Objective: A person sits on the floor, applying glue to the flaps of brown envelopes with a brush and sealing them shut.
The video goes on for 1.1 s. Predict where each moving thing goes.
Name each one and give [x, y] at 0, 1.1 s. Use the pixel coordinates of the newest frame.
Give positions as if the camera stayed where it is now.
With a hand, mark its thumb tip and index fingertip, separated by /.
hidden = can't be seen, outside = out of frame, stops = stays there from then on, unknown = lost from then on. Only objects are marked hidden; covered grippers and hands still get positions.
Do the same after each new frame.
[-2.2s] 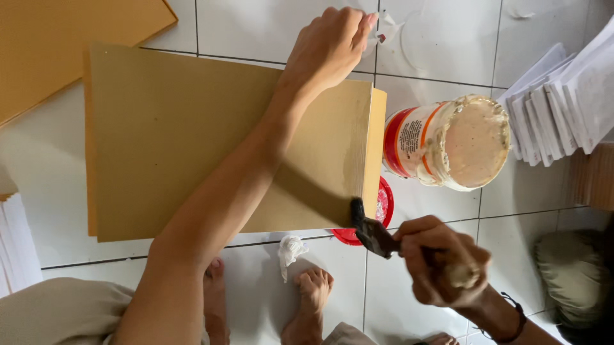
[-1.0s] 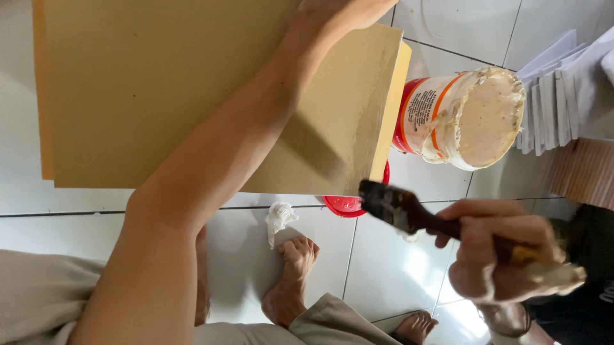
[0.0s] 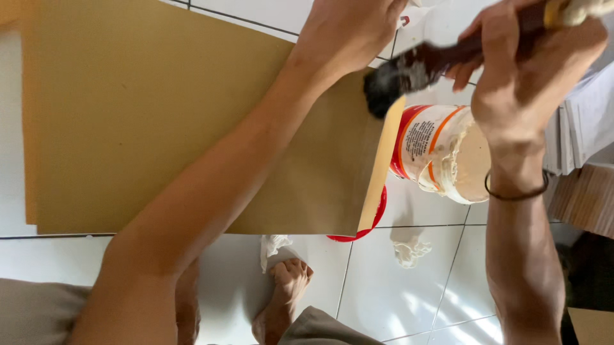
dark-handled glue brush: [470, 48] [471, 25]
left hand: [381, 6]/[380, 18] outside
right hand: [499, 1]/[477, 51] outside/[481, 25]

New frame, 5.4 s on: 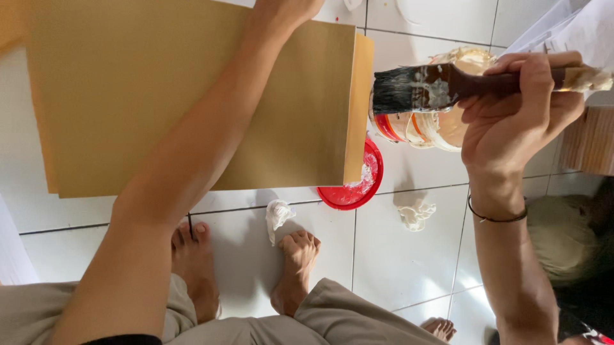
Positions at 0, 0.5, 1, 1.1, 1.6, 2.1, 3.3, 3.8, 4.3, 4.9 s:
dark-handled glue brush: [480, 84] [433, 164] [404, 150] [400, 158] [405, 149] stops
small crumpled white rag: [277, 217] [277, 217] [277, 217] [277, 217] [277, 217] [277, 217] [277, 217] [283, 211] [364, 180] [335, 154]
brown paper envelope with orange flap: [197, 98] [197, 98] [197, 98] [197, 98] [197, 98] [197, 98] [206, 93] [210, 95] [210, 92] [190, 105]
right hand: [536, 62]/[509, 88] [446, 152]/[443, 161] [412, 145]/[414, 155] [411, 148]/[413, 154] [406, 181]/[408, 175] [363, 149]/[359, 141] [349, 148]/[351, 153] [294, 224]/[296, 209] [364, 193]/[381, 180] [344, 156]/[346, 149]

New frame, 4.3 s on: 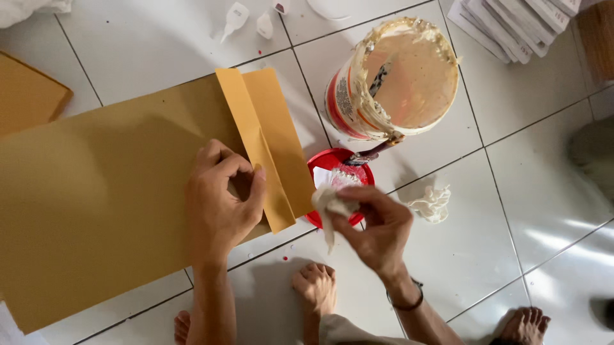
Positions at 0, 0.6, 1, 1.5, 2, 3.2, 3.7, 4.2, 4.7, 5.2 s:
small crumpled white rag: [330, 205] [283, 190] [282, 195] [279, 195] [280, 187] [282, 183] [284, 184] [251, 117] [249, 124] [262, 156]
brown paper envelope with orange flap: [134, 192] [106, 207] [107, 198] [114, 212] [108, 212] [115, 201] [118, 198] [110, 200] [104, 205] [96, 209]
left hand: [259, 178]/[250, 195] [252, 175]/[242, 193] [250, 174]/[239, 194] [234, 128]/[228, 144] [230, 131]/[230, 146] [226, 131]/[225, 146] stops
right hand: [324, 223]/[334, 204] [284, 197]/[282, 189] [277, 195]/[278, 196] [281, 206]/[278, 195] [286, 184]/[281, 179] [292, 193]/[284, 187] [283, 201]/[287, 186] [247, 130]/[254, 128] [244, 129]/[250, 130] [254, 156]/[261, 159]

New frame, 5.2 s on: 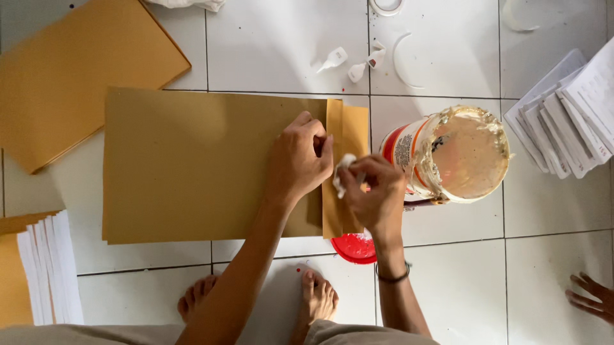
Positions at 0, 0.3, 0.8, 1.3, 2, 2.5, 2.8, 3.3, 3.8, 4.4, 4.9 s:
small crumpled white rag: [343, 172] [344, 114] [341, 175] [342, 156] [336, 170] [325, 210] [330, 125] [335, 149] [330, 182] [333, 174] [326, 108]
left hand: [330, 145]/[321, 154] [330, 144]/[323, 152] [328, 144]/[321, 151] [330, 145]/[321, 151] [333, 146]/[320, 146] [338, 150]/[318, 105] [326, 116]/[317, 107] [324, 82]/[291, 108] [318, 79]/[310, 103] [323, 79]/[303, 105] [320, 73]/[295, 104]
right hand: [342, 170]/[347, 175] [342, 120]/[346, 122] [339, 179]/[339, 182] [339, 168]/[341, 170] [331, 182]/[335, 182] [319, 223]/[322, 214] [325, 137]/[330, 129] [329, 161]/[334, 154] [327, 190]/[327, 182] [333, 180]/[331, 178] [328, 122]/[327, 114]

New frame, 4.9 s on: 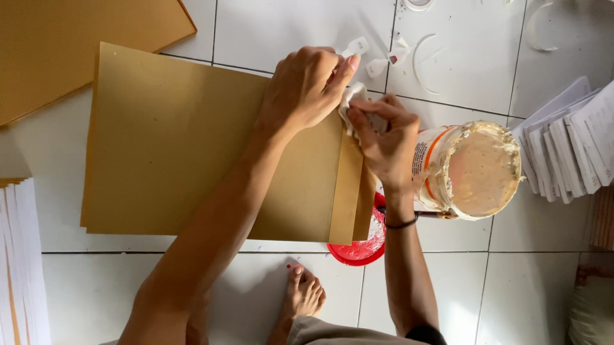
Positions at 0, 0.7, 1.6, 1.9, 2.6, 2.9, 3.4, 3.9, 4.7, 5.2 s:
small crumpled white rag: [352, 103] [366, 95] [344, 122] [361, 138] [363, 166] [366, 119] [367, 138] [350, 209] [310, 255] [299, 259]
brown paper envelope with orange flap: [223, 153] [223, 153] [223, 153] [223, 153] [223, 153] [223, 153] [223, 153] [223, 153] [229, 152] [240, 153]
left hand: [356, 63]/[320, 93] [355, 61]/[320, 91] [360, 71]/[318, 96] [354, 72]/[318, 98] [362, 80]/[334, 96] [366, 76]/[331, 95] [369, 78]/[340, 93] [365, 84]/[338, 96] [362, 280]/[345, 250] [298, 231]/[345, 216]
right hand: [352, 118]/[352, 109] [362, 98]/[366, 99] [343, 129]/[347, 123] [353, 143]/[360, 152] [356, 161]/[355, 167] [360, 114]/[360, 124] [359, 134]/[361, 150] [349, 204]/[351, 219] [305, 266]/[317, 248] [316, 265]/[325, 251]

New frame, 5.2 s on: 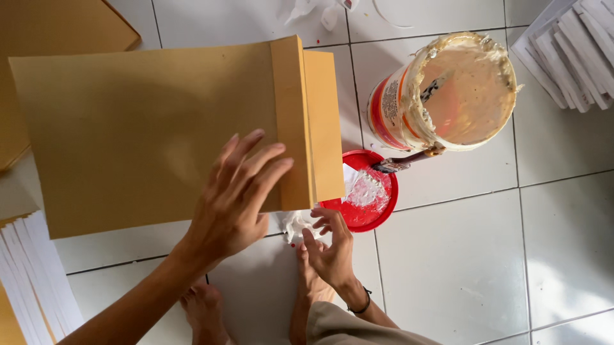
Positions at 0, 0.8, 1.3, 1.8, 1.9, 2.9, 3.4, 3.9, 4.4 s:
brown paper envelope with orange flap: [171, 134] outside outside outside outside outside outside stops
right hand: [307, 236]/[313, 220] [68, 228]/[128, 199] outside outside outside/[42, 325] outside/[41, 308] outside/[56, 323] [322, 295]/[310, 274] [367, 234]/[360, 223]

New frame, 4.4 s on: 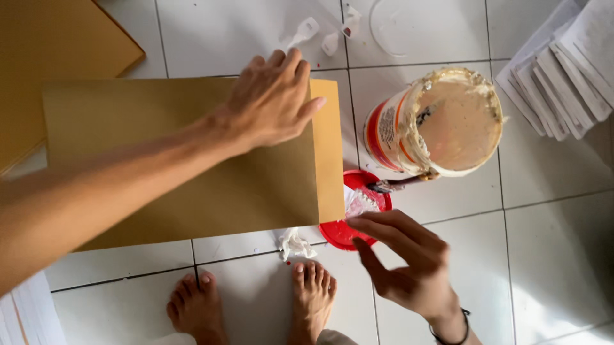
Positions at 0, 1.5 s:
left hand: [326, 103]/[299, 86] [315, 85]/[301, 78]
right hand: [359, 240]/[353, 229] [313, 216]/[320, 197]

